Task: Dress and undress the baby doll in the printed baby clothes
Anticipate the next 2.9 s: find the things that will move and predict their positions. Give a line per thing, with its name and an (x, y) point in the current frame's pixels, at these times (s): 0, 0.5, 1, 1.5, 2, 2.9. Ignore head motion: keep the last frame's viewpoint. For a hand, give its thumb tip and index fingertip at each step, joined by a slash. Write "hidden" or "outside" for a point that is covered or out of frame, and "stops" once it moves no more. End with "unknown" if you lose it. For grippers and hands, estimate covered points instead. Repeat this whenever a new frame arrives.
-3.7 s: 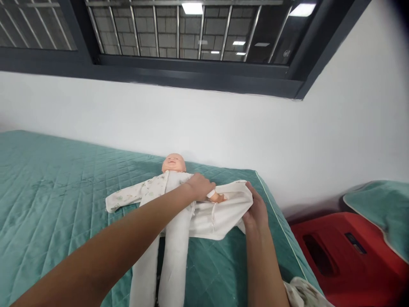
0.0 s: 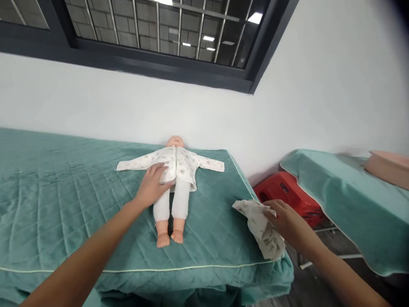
printed baby jacket: (175, 166) (180, 167) (183, 163) stops
printed baby pants: (261, 227) (259, 226) (252, 231) (212, 198) hidden hidden
left hand: (170, 181)/(168, 169) (165, 171)/(163, 163) (228, 193)/(230, 183) (208, 179)/(216, 175) unknown
right hand: (263, 212)/(261, 207) (268, 237)/(270, 226) (261, 223)/(249, 215) (230, 174)/(208, 175) unknown

